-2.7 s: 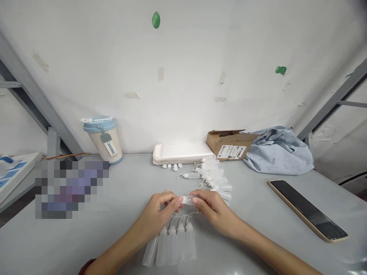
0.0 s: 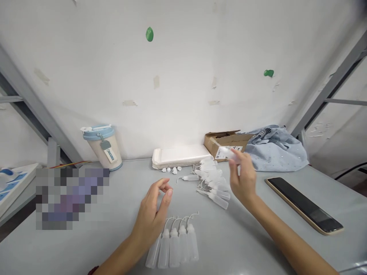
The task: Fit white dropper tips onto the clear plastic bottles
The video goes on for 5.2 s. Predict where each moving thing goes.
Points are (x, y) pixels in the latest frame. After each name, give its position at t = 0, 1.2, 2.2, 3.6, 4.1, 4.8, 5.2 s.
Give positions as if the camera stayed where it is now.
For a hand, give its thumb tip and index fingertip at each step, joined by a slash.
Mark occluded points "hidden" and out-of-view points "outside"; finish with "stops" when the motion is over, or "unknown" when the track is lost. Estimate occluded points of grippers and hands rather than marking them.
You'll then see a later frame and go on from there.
clear plastic bottle: (193, 244) (194, 241) (194, 207) (188, 207) (185, 205) (189, 204) (192, 199)
white dropper tip: (163, 170) (160, 172) (181, 201) (177, 207) (169, 192) (179, 205) (181, 205)
left hand: (169, 189)/(169, 181) (163, 178)/(163, 173) (188, 203)/(183, 203) (187, 209)/(179, 213) (178, 195)/(171, 197) (190, 206)/(183, 207) (192, 205)/(185, 208)
right hand: (232, 161)/(229, 151) (195, 243)/(208, 253) (191, 211)/(196, 213) (189, 210)/(186, 207) (190, 214)/(181, 202) (192, 212)/(185, 204) (195, 200)/(192, 194)

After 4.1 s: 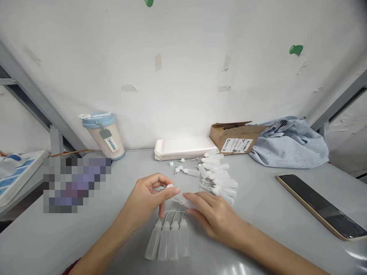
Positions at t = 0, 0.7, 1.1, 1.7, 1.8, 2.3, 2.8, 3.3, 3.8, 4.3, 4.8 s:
clear plastic bottle: (187, 202) (191, 201) (195, 196) (197, 198) (198, 199) (199, 198) (195, 206) (197, 203) (198, 202) (197, 199) (198, 207)
white dropper tip: (170, 186) (181, 200) (182, 200) (185, 204) (186, 205) (180, 198) (183, 205) (185, 199) (188, 200) (187, 197) (187, 204)
left hand: (179, 190)/(172, 192) (192, 202)/(185, 203) (194, 202)/(186, 203) (197, 206)/(190, 207) (199, 207)/(191, 208) (190, 205)/(183, 201) (196, 211)/(189, 211) (188, 201)/(192, 205) (187, 197)/(188, 207) (185, 195)/(186, 206) (187, 205)/(192, 210)
right hand: (192, 210)/(183, 197) (194, 209)/(187, 200) (198, 197)/(195, 190) (199, 199)/(197, 194) (200, 200)/(197, 195) (198, 203)/(192, 196) (198, 211)/(189, 205) (196, 205)/(194, 201) (194, 203)/(195, 202) stops

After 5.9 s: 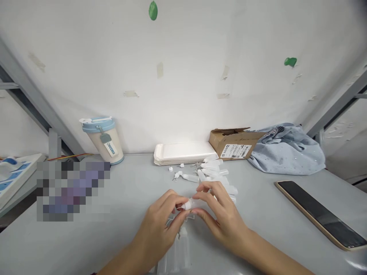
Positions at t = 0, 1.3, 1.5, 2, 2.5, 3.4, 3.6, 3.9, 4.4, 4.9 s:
clear plastic bottle: (198, 205) (202, 211) (201, 206) (213, 167) hidden hidden hidden hidden hidden hidden
clear plastic bottle: (184, 251) (184, 251) (184, 251) (184, 251) (184, 251) (189, 247) (191, 240) (192, 214) (192, 213) (195, 216)
white dropper tip: (187, 205) (191, 210) (190, 204) (205, 161) hidden hidden hidden hidden hidden hidden
white dropper tip: (177, 176) (177, 176) (177, 176) (177, 176) (176, 182) (170, 188) (168, 188) (172, 190) (181, 204) (182, 204)
left hand: (185, 208)/(190, 205) (186, 216)/(191, 220) (183, 207)/(188, 209) (176, 187)/(183, 175) (173, 189)/(180, 185) (169, 192)/(175, 188) (168, 191)/(172, 188) (175, 188)/(176, 189) (186, 204)/(188, 203) (186, 205)/(187, 201)
right hand: (197, 207)/(193, 199) (195, 213)/(190, 220) (197, 205)/(194, 213) (216, 172)/(210, 161) (215, 177)/(209, 174) (189, 255)/(188, 255) (190, 244)/(192, 247) (194, 219)/(190, 220) (200, 223)/(189, 225) (197, 208)/(196, 219)

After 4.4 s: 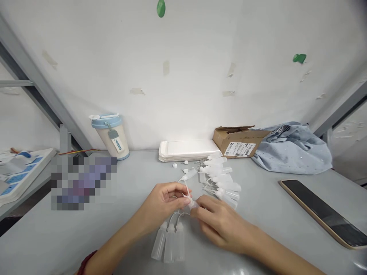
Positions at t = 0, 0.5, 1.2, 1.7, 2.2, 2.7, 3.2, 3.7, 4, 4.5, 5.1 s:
clear plastic bottle: (196, 209) (200, 210) (203, 207) (203, 206) (200, 201) (199, 197) (200, 197) (200, 197) (198, 200) (199, 200) (198, 192)
left hand: (191, 200)/(193, 198) (191, 200)/(191, 196) (190, 197)/(193, 202) (192, 202)/(195, 203) (191, 193)/(187, 208) (191, 197)/(192, 200) (193, 202)/(193, 211) (192, 197)/(192, 210) (189, 193)/(189, 218) (194, 196)/(192, 219) (188, 197)/(189, 203)
right hand: (204, 218)/(193, 220) (202, 203)/(201, 214) (203, 198)/(204, 205) (204, 197)/(205, 204) (199, 205)/(197, 198) (202, 197)/(195, 198) (206, 196)/(198, 202) (204, 196)/(198, 204) (203, 194)/(200, 207) (204, 192)/(201, 204) (204, 189)/(202, 195)

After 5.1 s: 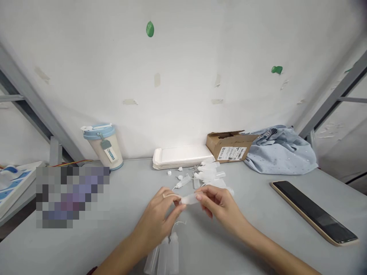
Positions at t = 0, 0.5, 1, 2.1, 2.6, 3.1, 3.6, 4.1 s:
clear plastic bottle: (191, 199) (214, 172) hidden hidden hidden hidden hidden hidden
clear plastic bottle: (174, 254) (174, 254) (174, 254) (189, 210) (193, 213) (197, 213) (195, 212) (198, 213)
white dropper tip: (179, 177) (179, 177) (179, 182) (174, 203) (180, 212) (184, 211) (183, 209) (185, 212)
left hand: (182, 205)/(182, 211) (170, 185)/(176, 180) (180, 183)/(181, 183) (177, 205)/(181, 205) (182, 209)/(182, 219) (186, 216)/(190, 216) (188, 212)/(189, 221) (189, 211)/(183, 228)
right hand: (197, 196)/(196, 202) (215, 170)/(212, 167) (196, 209)/(188, 205) (193, 222)/(185, 218) (196, 221)/(190, 222) (193, 210)/(196, 212) (194, 211)/(198, 213) (192, 213)/(199, 213)

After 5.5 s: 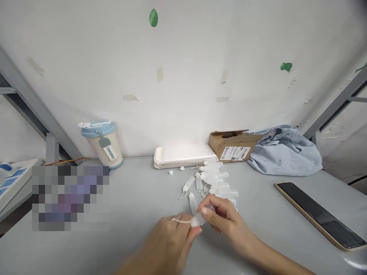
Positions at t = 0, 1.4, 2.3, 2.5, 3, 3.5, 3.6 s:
clear plastic bottle: (203, 216) (208, 189) hidden hidden hidden hidden hidden
clear plastic bottle: (166, 265) (166, 265) (171, 258) (181, 243) (193, 216) (194, 218) (196, 214)
white dropper tip: (194, 223) (200, 183) hidden hidden hidden hidden hidden
white dropper tip: (170, 173) (170, 173) (169, 177) (171, 184) (183, 198) (182, 204) (183, 202)
left hand: (195, 226)/(190, 245) (169, 184)/(174, 182) (170, 184)/(177, 183) (170, 187)/(178, 188) (184, 198)/(188, 193) (184, 203)/(186, 203) (184, 200)/(185, 203)
right hand: (200, 207)/(202, 219) (209, 192)/(201, 184) outside (178, 264)/(180, 264) (192, 230)/(187, 231) (197, 228)/(194, 233) (196, 222)/(196, 225)

